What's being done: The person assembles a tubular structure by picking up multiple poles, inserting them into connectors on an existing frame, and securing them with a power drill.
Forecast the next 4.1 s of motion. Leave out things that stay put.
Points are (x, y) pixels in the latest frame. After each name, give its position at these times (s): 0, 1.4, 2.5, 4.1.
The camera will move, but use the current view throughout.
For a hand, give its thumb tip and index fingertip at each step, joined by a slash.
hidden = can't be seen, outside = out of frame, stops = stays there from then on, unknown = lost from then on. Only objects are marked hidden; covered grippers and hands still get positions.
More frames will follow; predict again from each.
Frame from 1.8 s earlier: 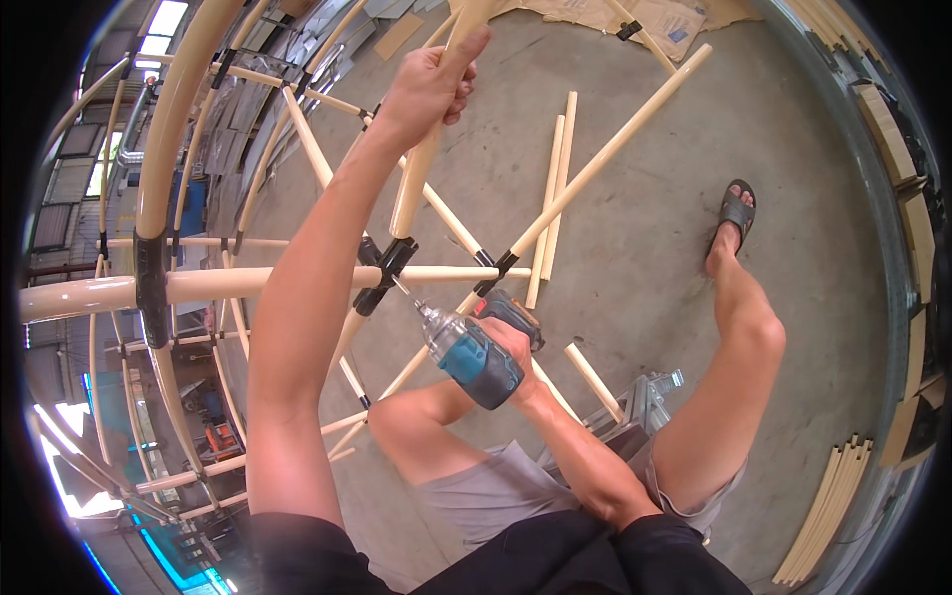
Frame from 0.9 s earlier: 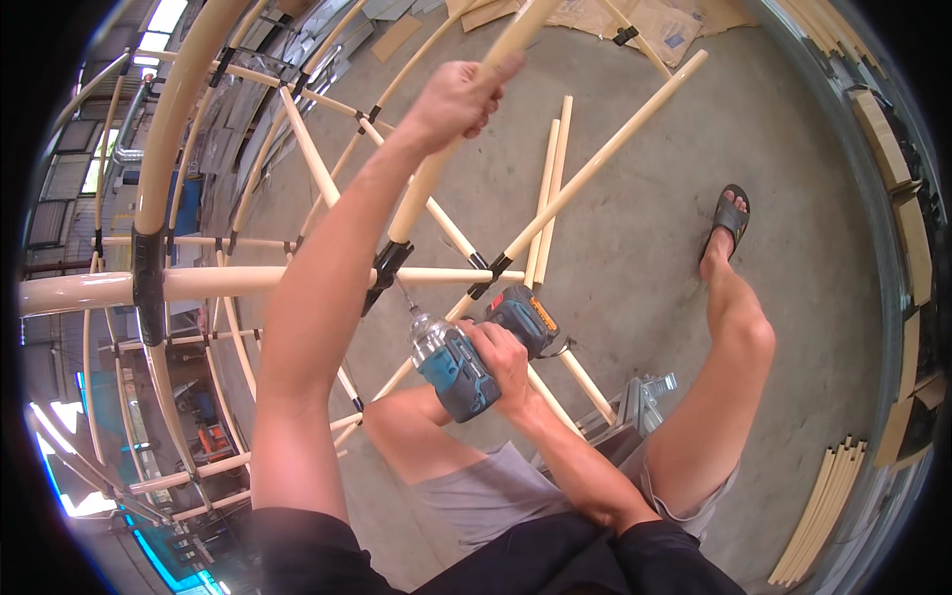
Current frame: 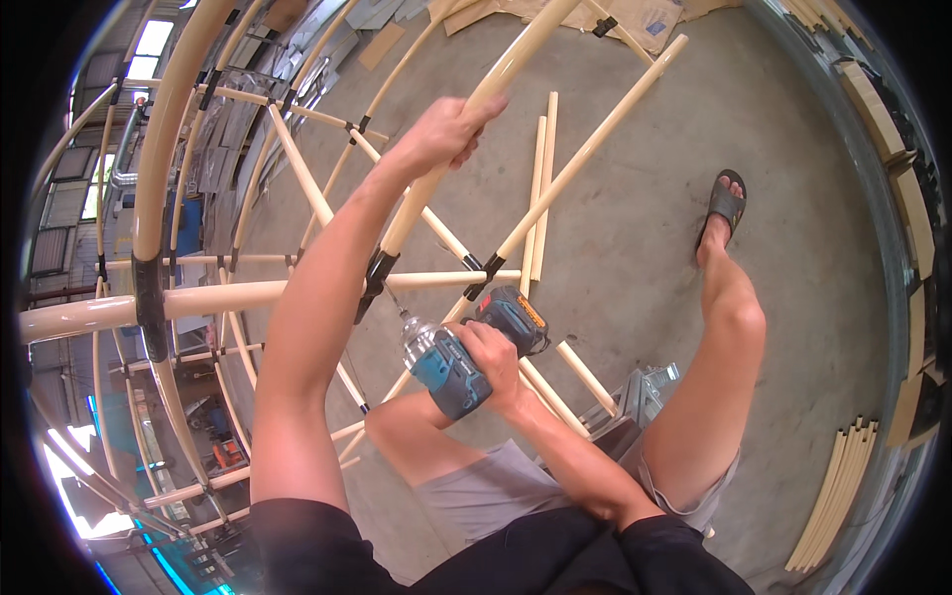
teal and black cordless drill: (454, 363) (456, 362) (465, 357) (426, 330)
long beige pole: (461, 126) (491, 112) (507, 100) (536, 44)
left hand: (507, 108)/(470, 135) (427, 221)/(404, 230) (424, 222)/(397, 232) (586, 370)/(584, 368)
right hand: (453, 358)/(452, 330) (455, 353)/(456, 331) (461, 349)/(462, 326) (399, 348)/(402, 331)

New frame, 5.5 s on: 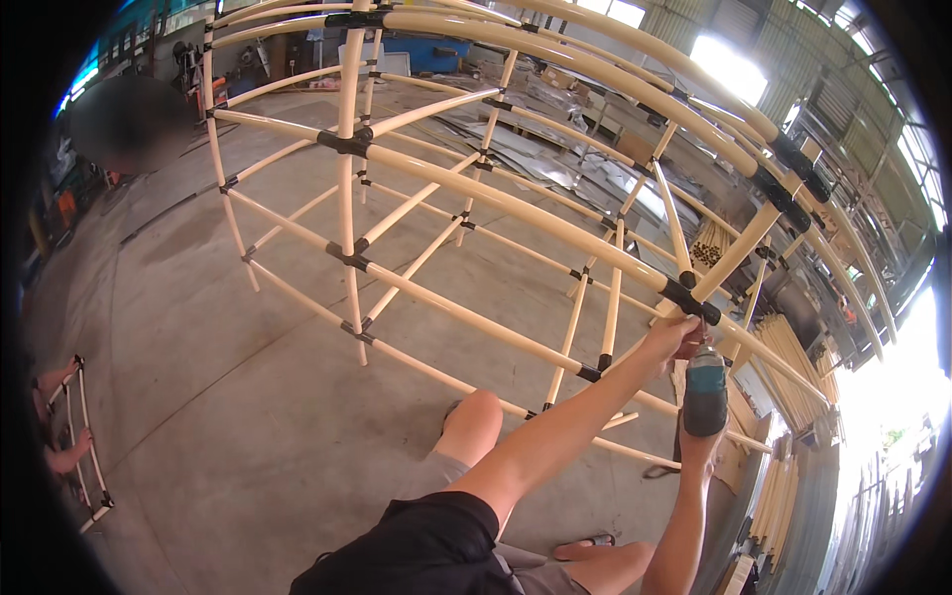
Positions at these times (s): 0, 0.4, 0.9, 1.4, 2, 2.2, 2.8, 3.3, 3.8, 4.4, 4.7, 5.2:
teal and black cordless drill: (704, 394) (704, 389) (705, 381) (718, 369) (675, 373) (668, 364) (692, 393) (701, 399) (692, 391) (673, 432) (698, 392) (669, 392)
left hand: (695, 320)/(701, 331) (604, 454)/(601, 470) (490, 411)/(498, 456) unknown
right hand: (684, 407)/(707, 393) (677, 405)/(711, 392) (684, 386)/(709, 373) (698, 372)/(717, 358) (675, 397)/(688, 389) (668, 387)/(692, 372) (670, 403)/(689, 393) (681, 399)/(692, 391) (670, 404)/(689, 391) (682, 378)/(694, 364) (679, 389)/(696, 375) (660, 406)/(687, 389)

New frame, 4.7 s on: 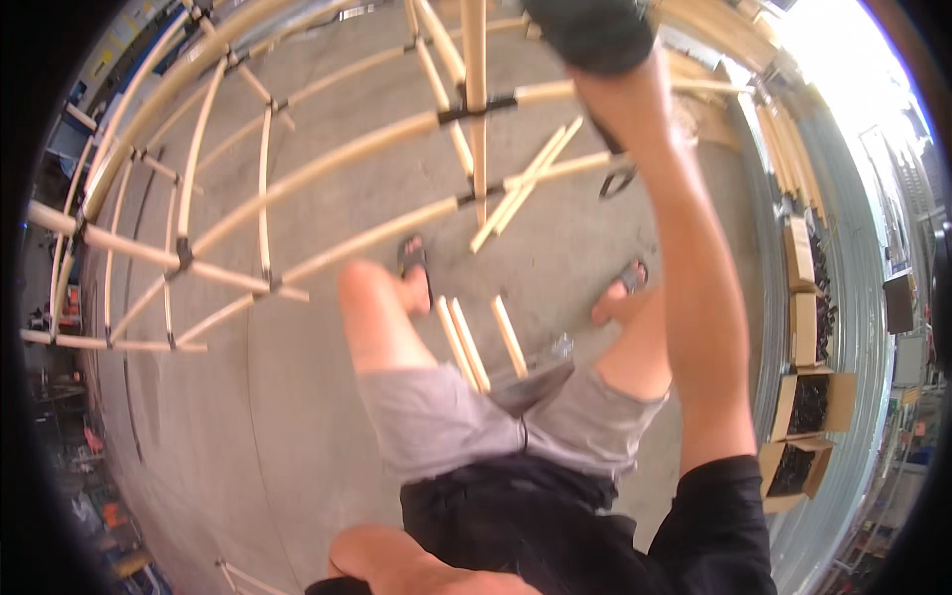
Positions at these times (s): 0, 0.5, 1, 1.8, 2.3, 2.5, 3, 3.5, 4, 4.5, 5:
teal and black cordless drill: (592, 33) (546, 56) (556, 78) (612, 22) (609, 19) (591, 19) (586, 24) (582, 27) (564, 23) (550, 27) (547, 28)
beige pole: (455, 342) (455, 342) (446, 364) (406, 320) (283, 318) (294, 253) (317, 200) (318, 199) (322, 282) (352, 264) (395, 295)
left hand: outside (470, 303)/(475, 309) (443, 387)/(439, 384) (414, 329)/(410, 327) (237, 309)/(246, 309) (238, 271)/(249, 270) (251, 222)/(261, 218) (247, 222)/(259, 217) (321, 273)/(319, 277) (376, 267)/(373, 275) (421, 309)/(417, 309)
right hand: (559, 44)/(570, 14) (549, 81)/(571, 37) (548, 90)/(571, 49) (571, 38)/(586, 24) (575, 37)/(592, 15) (566, 43)/(584, 18) (563, 57)/(581, 38) (558, 69)/(577, 44) (543, 57)/(571, 32) (535, 56)/(561, 33) (534, 64)/(571, 34)

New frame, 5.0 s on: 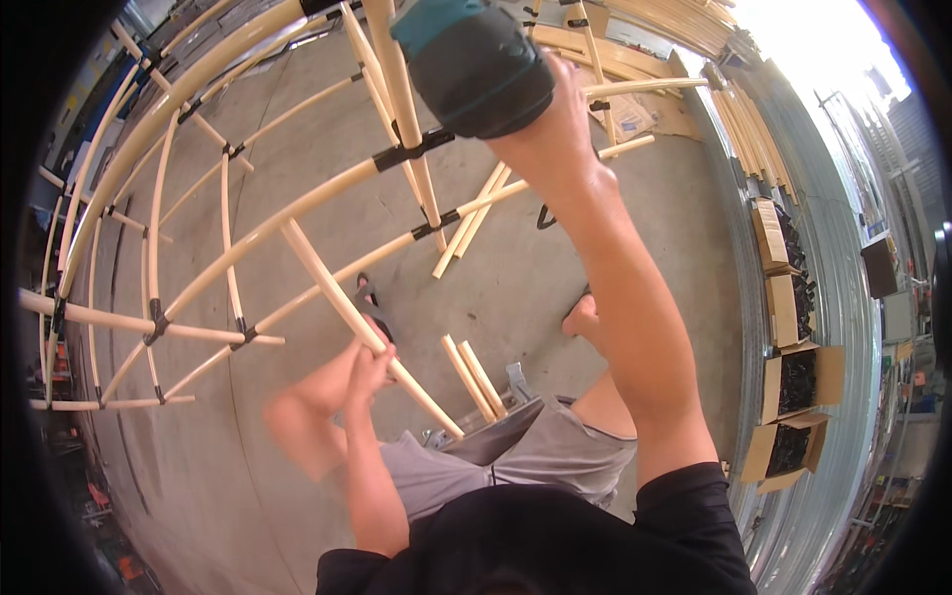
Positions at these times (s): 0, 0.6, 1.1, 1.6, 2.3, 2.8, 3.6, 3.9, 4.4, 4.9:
teal and black cordless drill: (470, 62) (551, 74) (519, 76) (464, 95) (459, 89) (428, 92) (415, 92) (412, 96) (410, 92) (548, 228)
beige pole: (367, 336) (463, 365) (435, 371) (454, 364) (493, 307) stops
left hand: (394, 346)/(391, 346) (487, 417)/(484, 413) (454, 427)/(463, 428) (466, 400)/(479, 399) (413, 137)/(424, 136) (377, 13)/(396, 25) outside/(401, 8) outside/(396, 8) outside/(392, 7) (422, 5)/(411, 10)
right hand: (460, 105)/(498, 65) (510, 117)/(537, 77) (479, 113)/(503, 76) (459, 124)/(490, 81) (456, 121)/(487, 79) (442, 117)/(471, 79) (439, 122)/(464, 85) (437, 124)/(462, 83) (437, 133)/(457, 78) (537, 238)/(544, 211)

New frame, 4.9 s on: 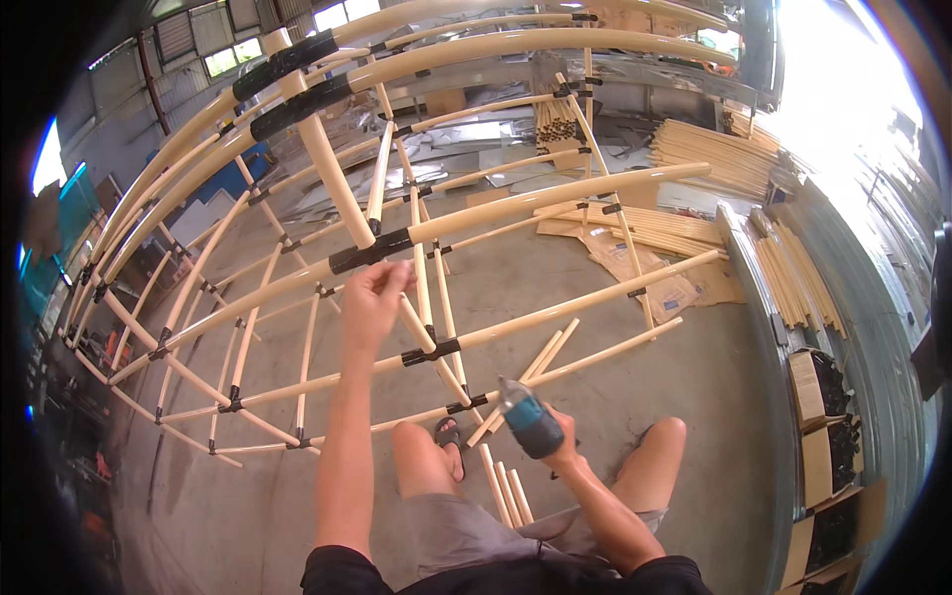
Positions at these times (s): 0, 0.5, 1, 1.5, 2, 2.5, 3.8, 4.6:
teal and black cordless drill: (531, 421) (584, 425) (593, 416) (587, 381) (454, 331) (438, 332) (486, 419) (468, 427)
left hand: (411, 260)/(410, 258) (472, 212)/(460, 208) (479, 213)/(471, 209) (476, 237)/(472, 219) (405, 257)/(426, 247) (399, 258)/(431, 255) (450, 371)/(464, 373) (453, 370)/(456, 357)
right hand: (521, 428)/(529, 408) (583, 428)/(591, 417) (584, 424)/(589, 425) (563, 388)/(568, 363) (462, 343)/(454, 290) (450, 347)/(456, 314) (471, 424)/(483, 404) (470, 420)/(475, 407)

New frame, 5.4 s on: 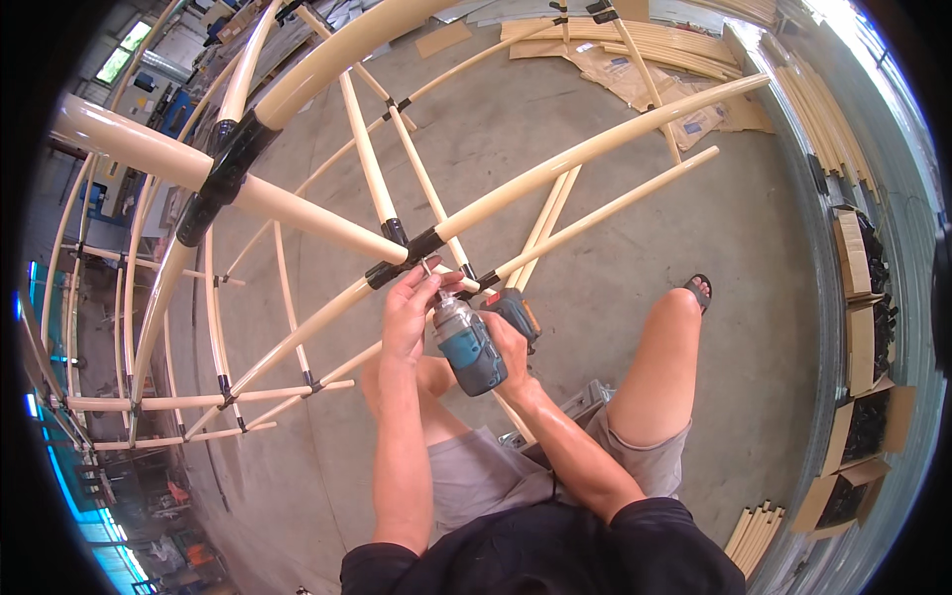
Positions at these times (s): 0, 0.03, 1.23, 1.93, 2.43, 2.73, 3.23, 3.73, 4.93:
teal and black cordless drill: (472, 344) (469, 346) (467, 344) (674, 321) (709, 341) (739, 335) (723, 333) (685, 313) (488, 370)
long beige pole: (595, 146) (595, 146) (595, 146) (602, 133) (604, 208) (698, 241) (566, 270) (570, 343) (557, 415)
left hand: (438, 276)/(442, 258) (437, 276)/(442, 259) (438, 274)/(440, 256) (582, 163)/(552, 153) (694, 117)/(662, 111) (651, 211)/(638, 220) (534, 247)/(535, 263) (593, 371)/(587, 386) (595, 460)/(587, 477)
right hand: (471, 336)/(478, 316) (467, 337)/(476, 317) (472, 344)/(473, 312) (659, 326)/(663, 329) (686, 328)/(687, 326) (717, 319)/(717, 322) (700, 319)/(702, 324) (657, 306)/(661, 308) (498, 346)/(491, 357)

